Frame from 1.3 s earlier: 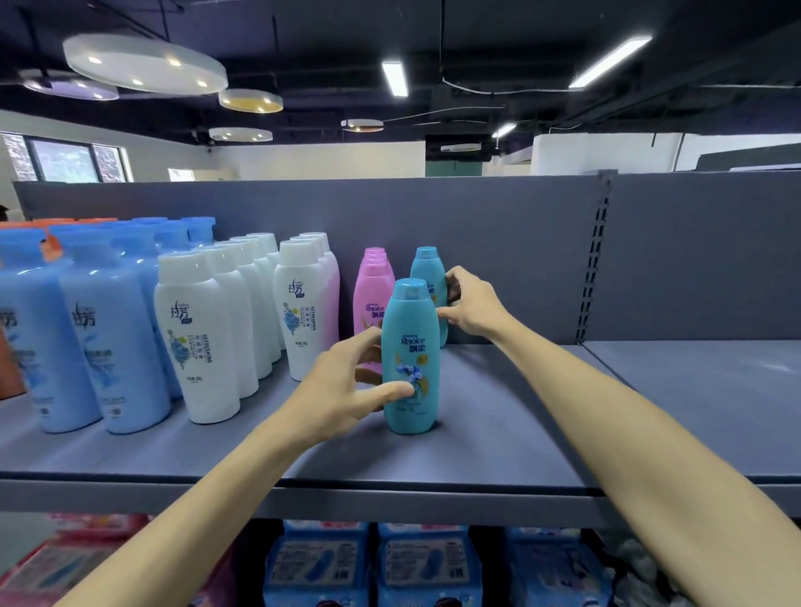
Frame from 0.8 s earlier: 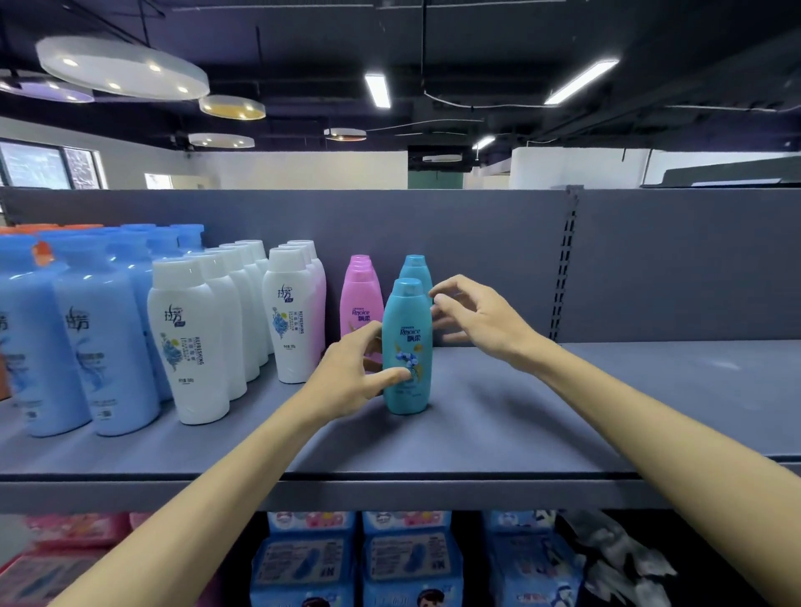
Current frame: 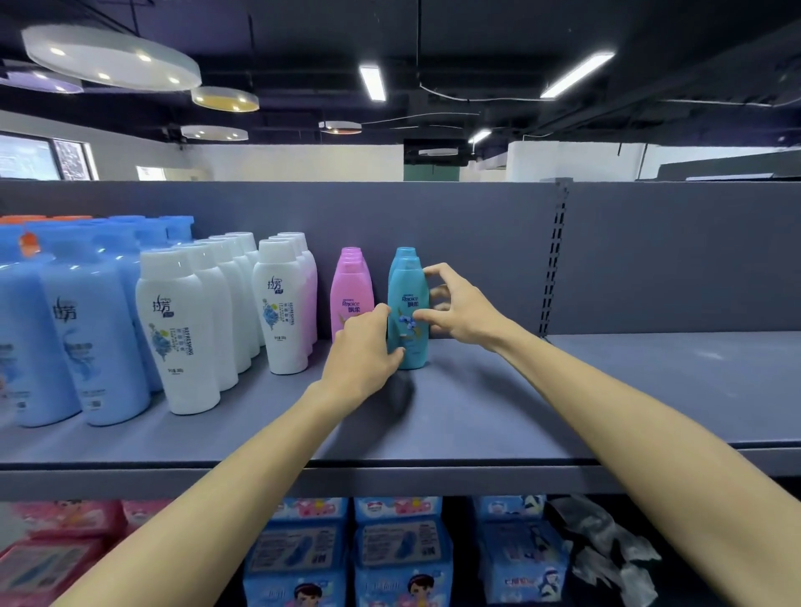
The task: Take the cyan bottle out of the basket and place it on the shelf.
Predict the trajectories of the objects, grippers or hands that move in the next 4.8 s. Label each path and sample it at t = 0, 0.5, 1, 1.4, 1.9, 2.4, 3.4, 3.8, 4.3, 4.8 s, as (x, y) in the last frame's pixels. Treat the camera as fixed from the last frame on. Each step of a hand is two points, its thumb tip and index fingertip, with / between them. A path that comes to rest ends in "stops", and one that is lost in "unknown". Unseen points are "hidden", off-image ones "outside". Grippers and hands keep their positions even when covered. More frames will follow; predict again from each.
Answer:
left hand: (402, 346)/(390, 320) (398, 347)/(396, 318) (393, 345)/(389, 315) (379, 353)/(373, 319) (340, 437)/(330, 390) outside outside outside outside outside/(305, 581)
right hand: (417, 314)/(418, 282) (414, 305)/(417, 278) (402, 332)/(424, 306) (398, 330)/(431, 308) (401, 407)/(429, 370) outside outside outside outside (321, 559)/(339, 474)

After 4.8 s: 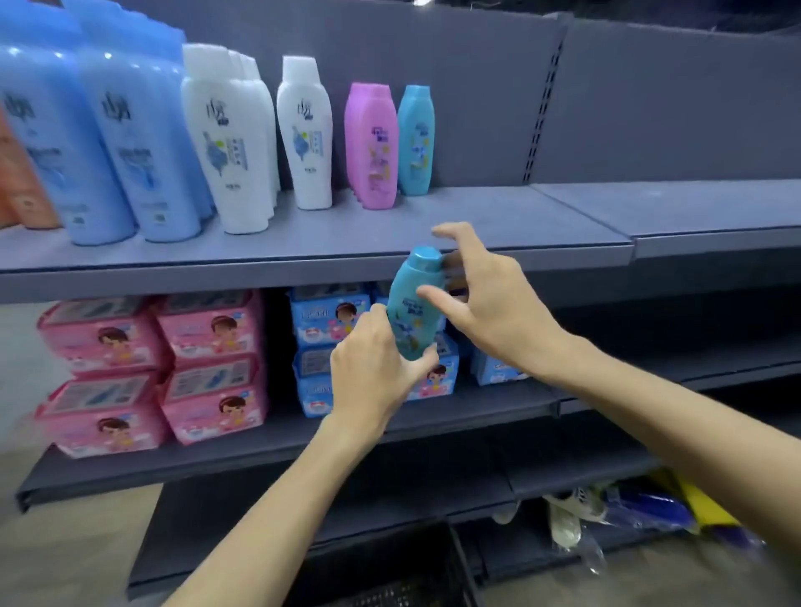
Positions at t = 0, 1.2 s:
cyan shampoo bottle: (416, 302) (474, 130)
left hand: (433, 345)/(390, 332) (447, 188)/(421, 168)
right hand: (421, 293)/(428, 236) (451, 151)/(453, 91)

